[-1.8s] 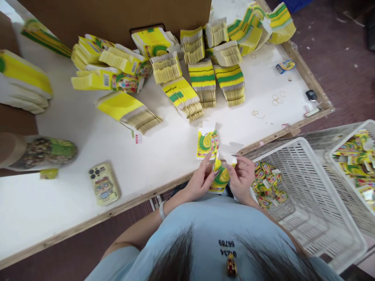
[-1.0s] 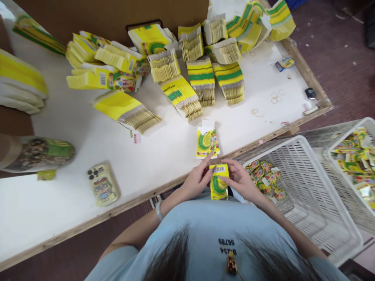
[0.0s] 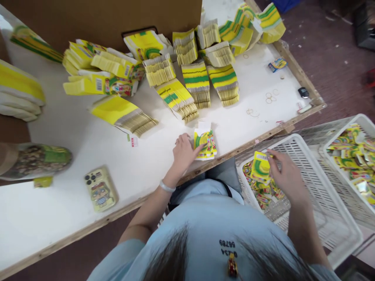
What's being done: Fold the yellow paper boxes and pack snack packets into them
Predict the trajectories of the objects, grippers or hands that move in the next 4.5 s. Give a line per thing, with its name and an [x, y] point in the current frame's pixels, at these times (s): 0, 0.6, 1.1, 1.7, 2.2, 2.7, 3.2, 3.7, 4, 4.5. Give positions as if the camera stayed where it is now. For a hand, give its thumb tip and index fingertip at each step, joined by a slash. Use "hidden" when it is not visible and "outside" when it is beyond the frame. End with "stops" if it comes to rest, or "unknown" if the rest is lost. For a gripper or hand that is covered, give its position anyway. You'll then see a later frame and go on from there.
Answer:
yellow paper box: [204, 143] [223, 159] [221, 162] [218, 163] [216, 175] [215, 183] [216, 182] [262, 172] hidden hidden
left hand: [203, 144]/[192, 140] [220, 174]/[220, 172] [220, 179]/[224, 158] [217, 174]/[221, 153] [211, 174]/[207, 153] unknown
right hand: [264, 159]/[263, 152] [226, 155]/[220, 149] [224, 155]/[218, 147] [224, 157]/[222, 144] [221, 167]/[221, 161] [220, 179]/[216, 168] [220, 179]/[215, 167] [258, 163]/[254, 159] [245, 154]/[245, 147] [212, 140]/[216, 133]

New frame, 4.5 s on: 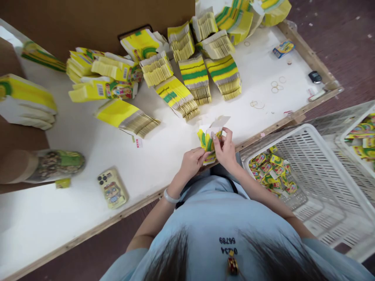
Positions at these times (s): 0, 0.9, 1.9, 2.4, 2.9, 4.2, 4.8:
yellow paper box: [213, 140] [218, 146] [215, 159] [215, 168] [217, 181] [223, 179] hidden
yellow paper box: hidden [205, 136] [205, 136] [205, 136] [205, 136] [205, 136] [214, 142]
left hand: [210, 153]/[203, 163] [216, 156]/[215, 159] [214, 161]/[220, 152] [209, 163]/[202, 144] [208, 168]/[210, 152] [209, 160]/[212, 152] [210, 152]/[207, 159]
right hand: [214, 136]/[218, 129] [222, 138]/[223, 137] [222, 150]/[216, 147] [220, 157]/[220, 156] unknown

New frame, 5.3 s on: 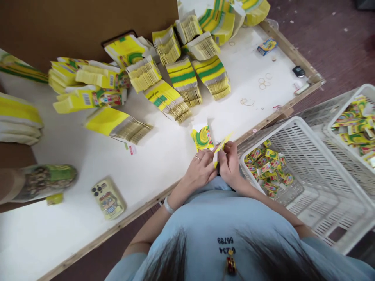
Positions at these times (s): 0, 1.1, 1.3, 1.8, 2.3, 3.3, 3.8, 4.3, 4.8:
yellow paper box: [220, 151] [209, 160] [209, 159] [214, 175] [216, 182] [219, 178] [225, 177] hidden hidden
yellow paper box: [203, 138] [203, 138] [203, 138] [203, 138] [203, 138] [203, 138] [203, 138] [198, 141] [216, 150]
left hand: [218, 168]/[219, 161] [209, 164]/[213, 150] [208, 163]/[213, 151] [213, 177]/[209, 154] unknown
right hand: [220, 152]/[220, 147] [219, 149]/[217, 153] [219, 149]/[216, 153] [219, 164]/[223, 159] [222, 176]/[218, 167] [220, 180]/[214, 164] [236, 164]/[227, 160] [231, 143]/[231, 134] [221, 150]/[212, 144]

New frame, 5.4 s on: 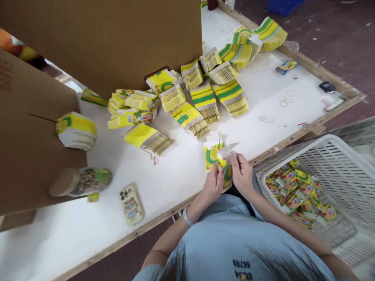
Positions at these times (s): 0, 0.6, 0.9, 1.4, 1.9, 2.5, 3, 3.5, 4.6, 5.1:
yellow paper box: [225, 168] [226, 184] [229, 200] [229, 199] [233, 198] hidden hidden hidden hidden hidden
yellow paper box: [213, 154] [213, 154] [213, 154] [213, 154] [213, 154] [231, 163] [236, 168] [230, 179] [238, 201] [238, 200]
left hand: [223, 169]/[226, 165] [220, 181]/[216, 163] [221, 192]/[223, 179] [223, 187]/[225, 176] [217, 176]/[220, 166] [227, 177]/[223, 184] [234, 191]/[234, 165] [227, 182]/[232, 173] [226, 190]/[232, 180] [226, 190]/[225, 170]
right hand: [232, 157]/[227, 160] [231, 177]/[228, 171] [235, 184]/[232, 183] [229, 197]/[223, 181] [241, 183]/[232, 180] [240, 159]/[234, 153] [237, 166]/[226, 157] [234, 167]/[239, 162] [240, 203]/[233, 186] [242, 196]/[230, 183]

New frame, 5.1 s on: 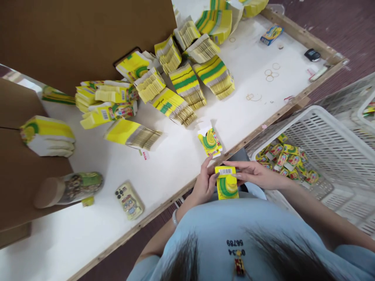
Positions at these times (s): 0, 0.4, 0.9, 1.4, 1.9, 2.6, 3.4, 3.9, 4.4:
yellow paper box: [227, 183] [288, 162] hidden hidden hidden hidden hidden hidden hidden
yellow paper box: [210, 141] [208, 142] [217, 146] [233, 152] [224, 153] [220, 162] [222, 176] [226, 182] [227, 178]
left hand: [216, 174]/[215, 156] [211, 142]/[200, 146] [216, 161]/[213, 167] [226, 173]/[211, 143] [223, 169]/[221, 148] [217, 166]/[223, 159] [215, 173]/[215, 157] [216, 172]/[222, 160] [218, 169]/[222, 157]
right hand: [231, 177]/[219, 167] [282, 144]/[282, 141] [219, 141]/[217, 138] [231, 153]/[222, 143] unknown

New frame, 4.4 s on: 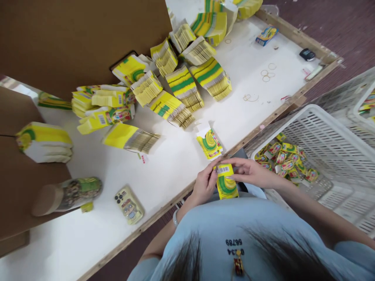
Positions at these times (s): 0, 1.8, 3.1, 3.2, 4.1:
bundle of flat yellow boxes: [146, 88] [149, 90] [172, 147] [170, 149] [176, 154]
left hand: [218, 171]/[221, 158] [163, 165]/[163, 156] [149, 145]/[168, 136] [163, 139]/[178, 134] [180, 140]/[189, 138]
right hand: [229, 178]/[219, 165] [137, 89]/[139, 81] [202, 125]/[203, 122] [204, 134]/[204, 132] [197, 147]/[196, 141]

